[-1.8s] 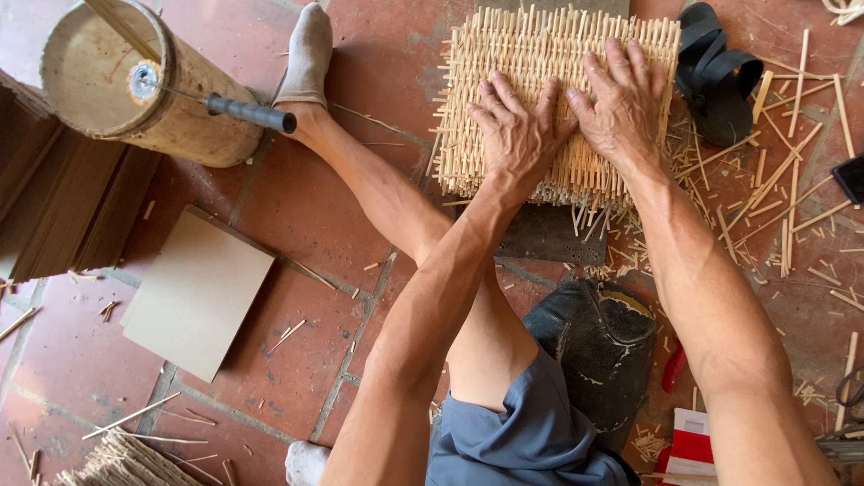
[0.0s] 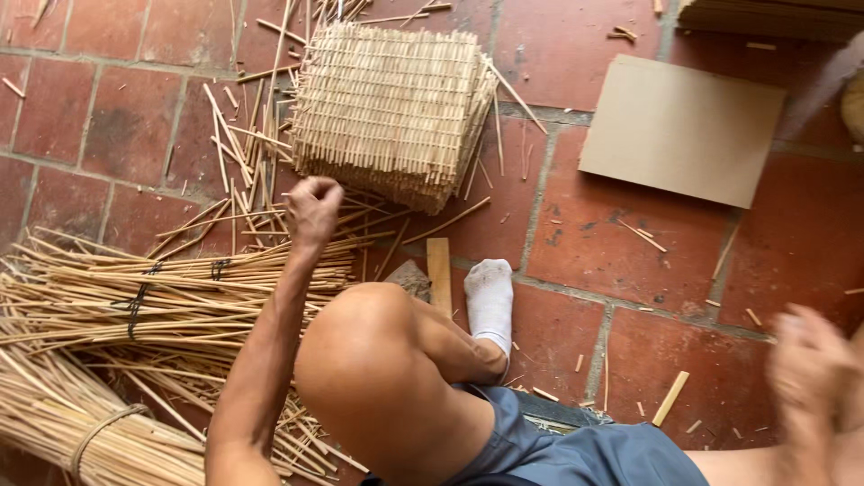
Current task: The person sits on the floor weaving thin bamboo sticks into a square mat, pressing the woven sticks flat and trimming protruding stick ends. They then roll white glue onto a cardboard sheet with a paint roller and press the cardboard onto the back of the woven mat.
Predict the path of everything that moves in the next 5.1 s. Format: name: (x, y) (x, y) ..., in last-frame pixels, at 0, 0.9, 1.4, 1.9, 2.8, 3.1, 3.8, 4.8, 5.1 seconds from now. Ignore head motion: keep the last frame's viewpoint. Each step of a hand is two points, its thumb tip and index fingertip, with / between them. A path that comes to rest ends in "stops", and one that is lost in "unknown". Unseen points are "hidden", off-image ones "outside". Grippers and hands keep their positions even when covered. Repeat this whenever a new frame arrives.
square woven bamboo mat: (386, 100) (408, 95) (407, 76) (594, 192) (603, 277) (596, 269) stops
short flat bamboo stick tool: (671, 398) (671, 398) (671, 398) (671, 398) (671, 398) (653, 375) (722, 322) (701, 245) (697, 250)
left hand: (339, 189)/(337, 185) (333, 111)/(332, 118) (304, 72)/(312, 64) (471, 171)/(474, 158) (600, 335)/(624, 292) (601, 332)/(622, 288) (625, 353)/(653, 307) (625, 358)/(661, 318) (626, 360)/(661, 318)

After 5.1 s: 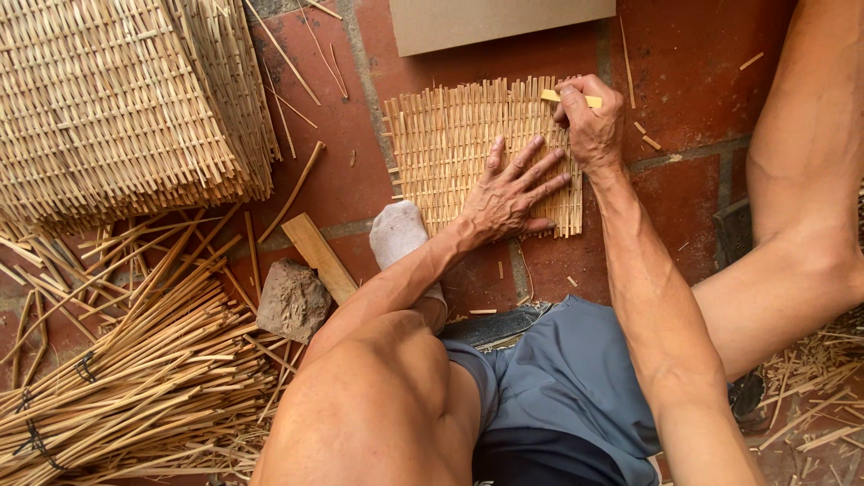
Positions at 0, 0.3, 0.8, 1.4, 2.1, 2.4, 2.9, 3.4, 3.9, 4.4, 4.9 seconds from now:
square woven bamboo mat: (486, 158) (487, 156) (484, 160) (492, 165) (498, 166) (502, 161) (506, 160) (507, 159) (510, 156) stops
short flat bamboo stick tool: (571, 99) (611, 91) (601, 100) (541, 100) (539, 99) (515, 101) (516, 102) (520, 105) (499, 103) (500, 105) (473, 109)
left hand: (552, 229)/(571, 172) (558, 226)/(570, 173) (566, 215)/(575, 166) (553, 225)/(559, 169) (554, 226)/(562, 169) (547, 222)/(548, 163) (547, 224)/(544, 166) (549, 223)/(549, 164) (550, 218)/(545, 162) (551, 220)/(544, 161) (532, 213)/(521, 151)
right hand: (560, 65)/(548, 75) (606, 50)/(590, 52) (592, 75)/(581, 75) (528, 80)/(518, 78) (532, 81)/(520, 80) (506, 91)/(497, 85) (506, 91)/(496, 87) (511, 89)/(500, 92) (480, 94)/(474, 88) (486, 93)/(479, 91) (457, 98)/(448, 95)

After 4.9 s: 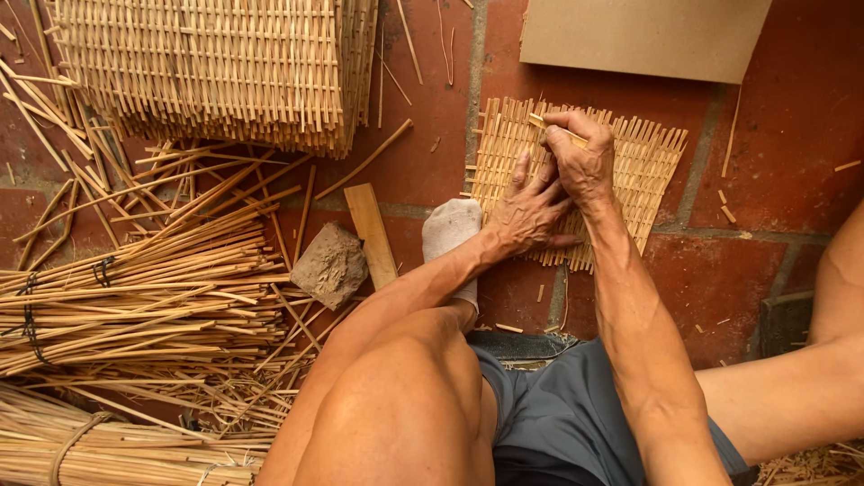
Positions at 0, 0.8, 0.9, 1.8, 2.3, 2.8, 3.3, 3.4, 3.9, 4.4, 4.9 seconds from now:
square woven bamboo mat: (572, 181) (572, 184) (568, 185) (555, 176) (555, 176) (551, 174) (546, 171) (545, 170) (545, 166) (550, 166) (566, 164)
short flat bamboo stick tool: (559, 131) (544, 130) (546, 130) (622, 271) (614, 268) (631, 257) (632, 270) (630, 267) (620, 274) (623, 261) (598, 269)
left hand: (577, 246)/(585, 184) (572, 227)/(582, 177) (573, 233)/(583, 178) (572, 219)/(593, 186) (572, 226)/(596, 194) (570, 223)/(592, 195) (625, 229)/(658, 194) (622, 230)/(653, 196) (619, 224)/(650, 191) (622, 223)/(653, 189) (618, 208)/(647, 169)
right hand: (550, 116)/(541, 110) (535, 118)/(523, 115) (543, 116)/(533, 113) (613, 261)/(607, 267) (609, 259)/(603, 266) (630, 248)/(621, 253) (627, 260)/(623, 259) (628, 260)/(623, 257) (617, 265)/(612, 261) (619, 264)/(616, 253) (603, 273)/(607, 262)

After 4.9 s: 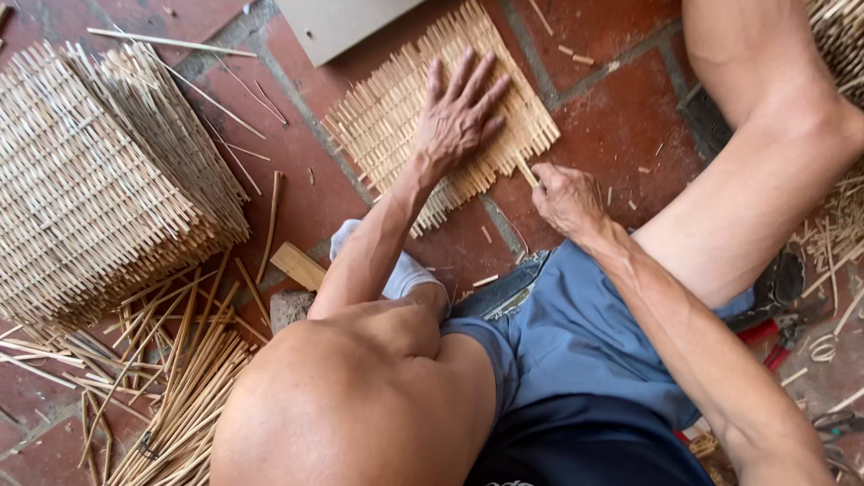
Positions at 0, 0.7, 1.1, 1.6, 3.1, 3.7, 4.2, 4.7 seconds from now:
short flat bamboo stick tool: (533, 181) (538, 179) (549, 177) (556, 170) (503, 207) (505, 206) (500, 210) (485, 213)
left hand: (509, 121)/(510, 72) (508, 121)/(514, 82) (508, 119)/(514, 79) (511, 125)/(513, 83) (489, 127)/(488, 82) (487, 138)/(482, 90) (475, 143)/(464, 91) (473, 155)/(459, 102)
right hand: (538, 181)/(536, 170) (539, 174)/(542, 181) (557, 175)/(560, 182) (561, 166)/(564, 177) (517, 210)/(520, 207) (515, 207)/(521, 207) (512, 215)/(518, 216) (496, 211)/(502, 215)

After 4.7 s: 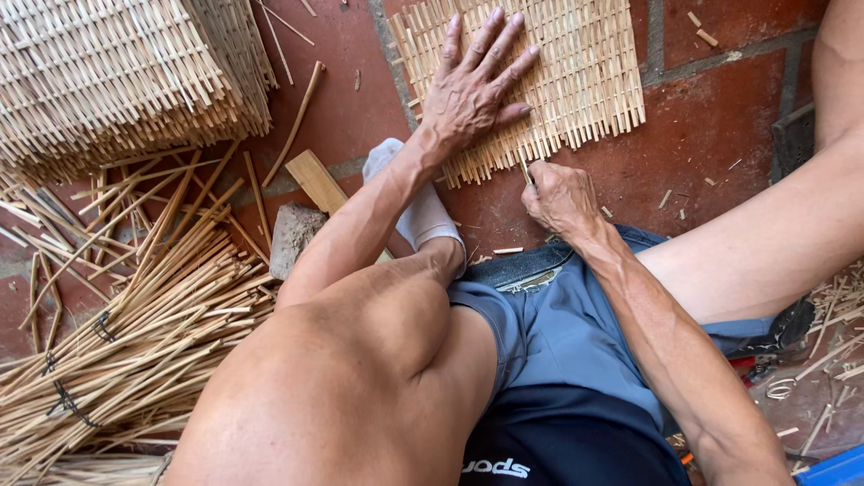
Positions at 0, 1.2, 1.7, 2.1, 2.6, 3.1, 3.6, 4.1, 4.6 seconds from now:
short flat bamboo stick tool: (529, 178) (515, 187) (498, 193) (495, 193) (551, 207) stops
left hand: (533, 110)/(538, 43) (532, 115)/(530, 46) (528, 109)/(528, 42) (528, 114)/(530, 43) (523, 123)/(517, 48) (534, 137)/(527, 57) (567, 148)/(579, 63) (546, 76)/(573, 38) (505, 99)/(515, 62)
right hand: (534, 178)/(539, 184) (521, 184)/(525, 184) (507, 195)/(515, 192) (501, 191)/(508, 190) (559, 204)/(559, 203) (598, 134)/(591, 137) (592, 137)/(592, 138) (590, 152)/(589, 140) (612, 138)/(617, 135)

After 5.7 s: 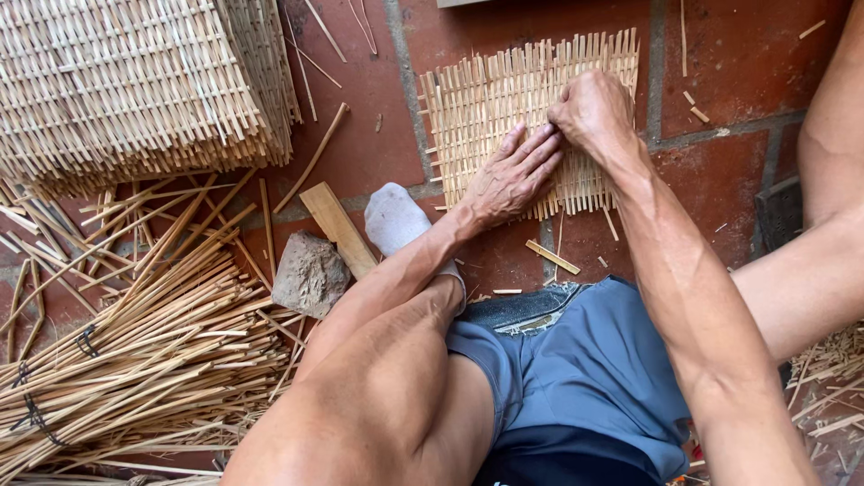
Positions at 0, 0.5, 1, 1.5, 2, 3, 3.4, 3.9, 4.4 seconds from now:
right hand: (556, 91)/(565, 112) (570, 68)/(557, 68) (539, 109)/(557, 88) (550, 65)/(544, 43) (550, 103)/(584, 108) (551, 61)/(567, 69) (548, 60)/(552, 54) (548, 32)/(552, 39) (550, 68)/(555, 77)

